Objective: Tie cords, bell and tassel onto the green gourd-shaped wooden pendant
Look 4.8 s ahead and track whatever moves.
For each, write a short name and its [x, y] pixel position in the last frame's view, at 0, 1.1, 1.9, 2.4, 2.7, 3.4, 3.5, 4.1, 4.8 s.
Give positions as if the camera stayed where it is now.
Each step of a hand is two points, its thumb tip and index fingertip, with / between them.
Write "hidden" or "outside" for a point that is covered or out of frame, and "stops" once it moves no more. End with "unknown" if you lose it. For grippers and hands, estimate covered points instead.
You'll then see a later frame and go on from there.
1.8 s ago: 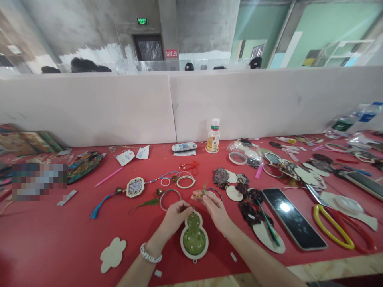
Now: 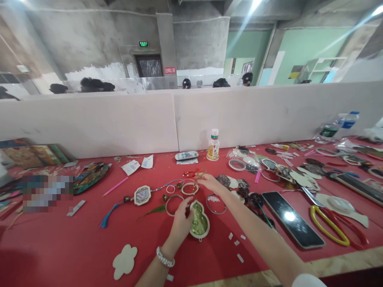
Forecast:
thin pale pink string: hidden hidden hidden [195, 179] [203, 181] [203, 203] [203, 202] [202, 208] [201, 205]
left hand: [192, 210]/[193, 198] [180, 203]/[184, 196] [186, 207]/[191, 202] [192, 211]/[198, 206] [192, 209]/[197, 206] [202, 217]/[201, 204] [202, 217]/[202, 207] [205, 221]/[204, 217] [191, 206]/[193, 210]
right hand: [197, 181]/[195, 178] [214, 197]/[208, 195] [196, 179]/[196, 179] [198, 179]/[198, 181] [208, 181]/[208, 182] [211, 201]/[212, 203] [212, 201]/[213, 203] [212, 204]/[213, 207] [220, 198]/[221, 201]

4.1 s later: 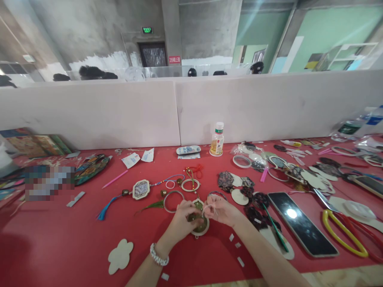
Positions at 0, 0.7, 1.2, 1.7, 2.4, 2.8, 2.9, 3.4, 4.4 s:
thin pale pink string: [202, 208] [200, 204] [203, 204] [202, 206] [201, 199] [199, 196] [199, 197] [207, 196] [199, 206]
left hand: [204, 221]/[203, 217] [191, 204]/[193, 208] [204, 219]/[202, 204] [197, 210]/[199, 210] [189, 201]/[192, 204] [184, 197]/[185, 203] [184, 196]/[185, 203] [190, 203]/[190, 211] [189, 203]/[189, 199]
right hand: [213, 205]/[213, 208] [222, 198]/[223, 201] [217, 203]/[216, 205] [212, 205]/[214, 208] [214, 193]/[218, 197] [215, 192]/[215, 188] [216, 191]/[216, 187] [225, 185]/[226, 182] [214, 200]/[213, 198]

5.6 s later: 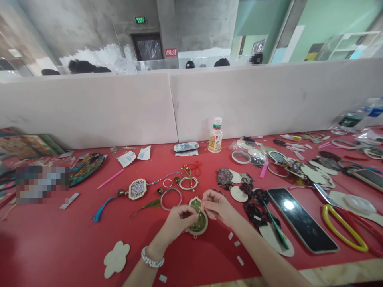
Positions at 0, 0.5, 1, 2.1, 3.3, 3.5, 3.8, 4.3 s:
left hand: [199, 215]/[197, 219] [200, 216]/[196, 219] [200, 215]/[197, 219] [195, 209]/[196, 211] [195, 210]/[198, 209] [195, 211]/[199, 210] [194, 213]/[199, 213] [195, 209]/[196, 211]
right hand: [204, 202]/[205, 200] [202, 204]/[200, 204] [200, 207]/[201, 209] [198, 212]/[197, 215] [199, 212]/[199, 216] [200, 211]/[200, 215] [199, 211]/[200, 215] [201, 210]/[195, 205]

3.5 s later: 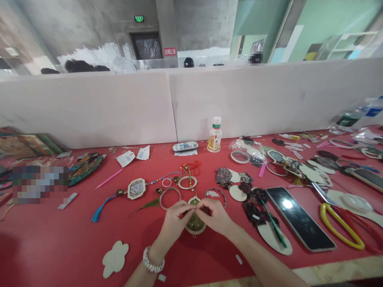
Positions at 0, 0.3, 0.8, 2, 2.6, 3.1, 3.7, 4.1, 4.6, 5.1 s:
thin pale pink string: [196, 207] [195, 207] [195, 205] [195, 216] [196, 216] [194, 210] stops
left hand: [194, 210]/[198, 209] [193, 213]/[198, 212] [194, 209]/[195, 211] [199, 221]/[197, 226] [198, 219]/[195, 225] [194, 209]/[193, 216] [193, 209]/[193, 211] [194, 211]/[194, 214] stops
right hand: [199, 211]/[198, 215] [198, 210]/[199, 214] [200, 209]/[194, 205] [198, 215]/[194, 216] [198, 214]/[198, 218] [198, 212]/[194, 212] stops

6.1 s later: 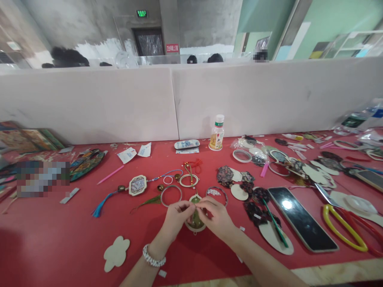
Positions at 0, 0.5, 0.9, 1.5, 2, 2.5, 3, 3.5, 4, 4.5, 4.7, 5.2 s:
right hand: [200, 209]/[195, 209] [202, 210]/[198, 210] [201, 209]/[198, 211] [203, 209]/[201, 212] [201, 205]/[202, 208] [203, 205]/[201, 206] [201, 206]/[202, 210] [201, 205]/[201, 209] [202, 211]/[200, 212] [202, 210]/[199, 211] [202, 210]/[200, 211] [203, 209]/[203, 210]

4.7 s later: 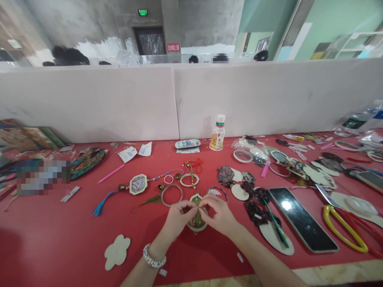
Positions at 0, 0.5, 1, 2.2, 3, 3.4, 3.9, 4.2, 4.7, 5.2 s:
thin pale pink string: [198, 206] [200, 207] [200, 206] [194, 200] [195, 197] [190, 194] [189, 194] [196, 208] [191, 197] [195, 199]
left hand: [198, 208]/[197, 211] [198, 208]/[198, 210] [198, 208]/[198, 210] [193, 203]/[192, 208] [191, 201]/[191, 206] [185, 196]/[185, 198] [185, 195]/[184, 199] [191, 199]/[189, 204] [187, 197]/[188, 202] [193, 202]/[192, 205]
right hand: [203, 209]/[201, 211] [204, 208]/[204, 210] [204, 205]/[205, 207] [210, 198]/[209, 201] [206, 198]/[206, 203] [209, 205]/[208, 204] [208, 203]/[209, 205] [206, 198]/[207, 201] [198, 215]/[199, 216] [197, 209]/[195, 206]

